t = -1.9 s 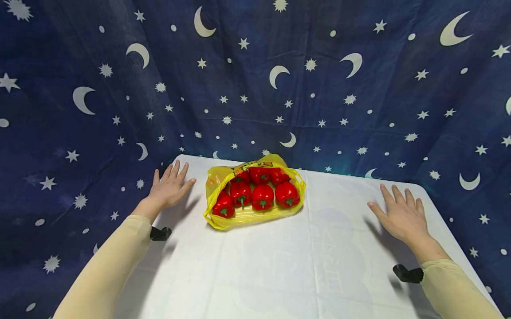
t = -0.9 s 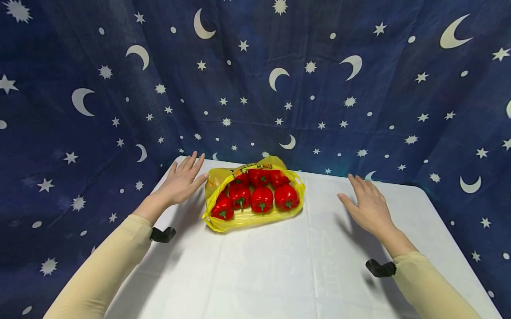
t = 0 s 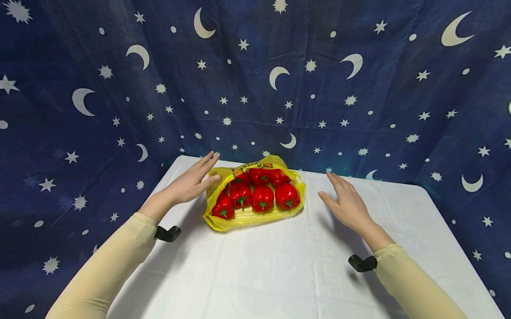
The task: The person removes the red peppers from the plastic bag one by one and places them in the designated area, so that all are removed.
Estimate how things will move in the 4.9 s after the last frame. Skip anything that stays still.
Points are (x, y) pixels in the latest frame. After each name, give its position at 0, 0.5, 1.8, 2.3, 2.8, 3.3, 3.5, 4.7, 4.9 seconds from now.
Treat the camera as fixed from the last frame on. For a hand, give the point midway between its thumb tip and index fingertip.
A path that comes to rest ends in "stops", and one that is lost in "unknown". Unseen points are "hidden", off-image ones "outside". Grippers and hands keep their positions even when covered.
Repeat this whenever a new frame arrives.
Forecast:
left hand: (220, 166) (228, 173) (232, 183) (235, 183) (235, 182) (237, 183) (236, 182) (234, 178) (234, 177)
right hand: (326, 183) (314, 184) (288, 193) (286, 195) (284, 191) (284, 192) (283, 192) (288, 193) (293, 192)

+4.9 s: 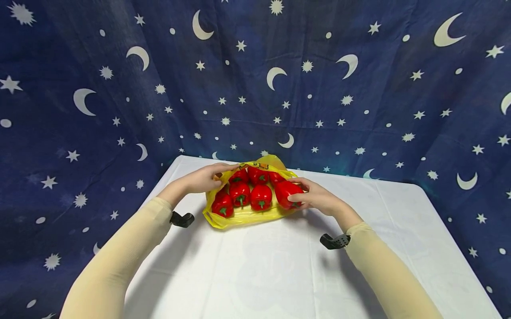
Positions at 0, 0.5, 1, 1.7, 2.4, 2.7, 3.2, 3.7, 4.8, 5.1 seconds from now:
red bell pepper: (289, 195) (304, 190) (318, 182) (330, 177) (329, 183) (328, 183) (324, 184) stops
right hand: (291, 190) (307, 185) (322, 177) (333, 171) (331, 177) (330, 177) (327, 178) (327, 178) (326, 178) (333, 173)

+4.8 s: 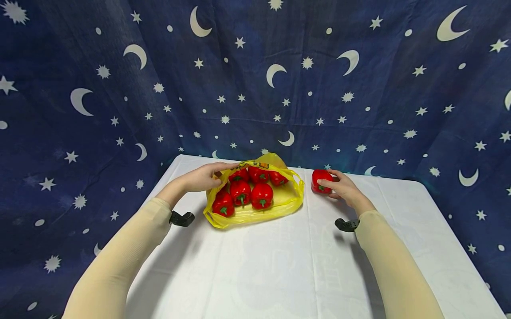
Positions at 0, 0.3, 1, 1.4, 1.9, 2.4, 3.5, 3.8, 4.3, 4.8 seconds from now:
right hand: (327, 176) (334, 171) (337, 163) (325, 168) (307, 177) (290, 188) (266, 195) stops

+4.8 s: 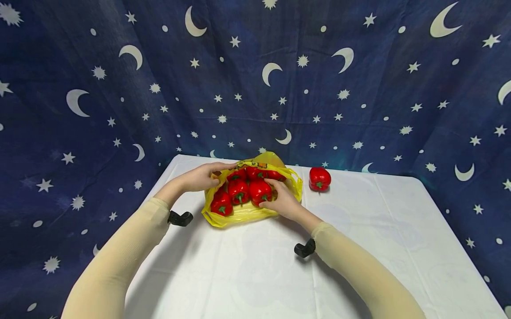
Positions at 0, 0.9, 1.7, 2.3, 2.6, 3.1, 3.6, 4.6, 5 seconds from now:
red bell pepper: (260, 193) (260, 193) (260, 194) (261, 194) (262, 194) (269, 192) (290, 185) (335, 168) (344, 169)
right hand: (263, 192) (258, 189) (258, 189) (258, 190) (259, 189) (269, 189) (292, 181) (339, 163) (349, 164)

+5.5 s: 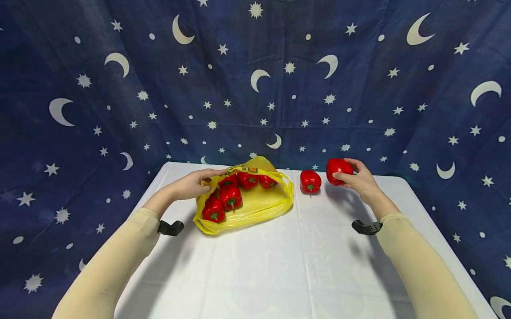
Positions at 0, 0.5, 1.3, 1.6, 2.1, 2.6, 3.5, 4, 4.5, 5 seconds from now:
red bell pepper: (339, 172) (341, 175) (339, 182) stops
right hand: (343, 166) (345, 169) (342, 175) (341, 177) (340, 178) (340, 178) (344, 175) (351, 163) (323, 162) (275, 190)

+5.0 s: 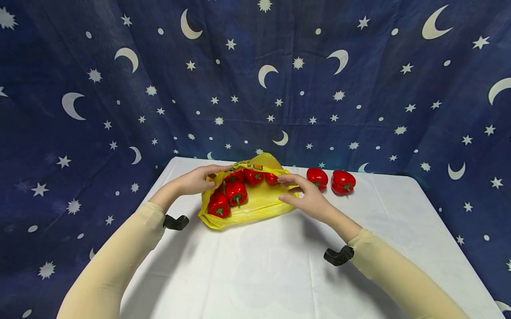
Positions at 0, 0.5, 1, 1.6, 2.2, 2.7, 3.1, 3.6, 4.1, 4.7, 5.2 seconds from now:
right hand: (281, 188) (253, 197) (245, 191) (241, 188) (239, 186) (239, 186) (240, 184) (246, 185) (241, 194) stops

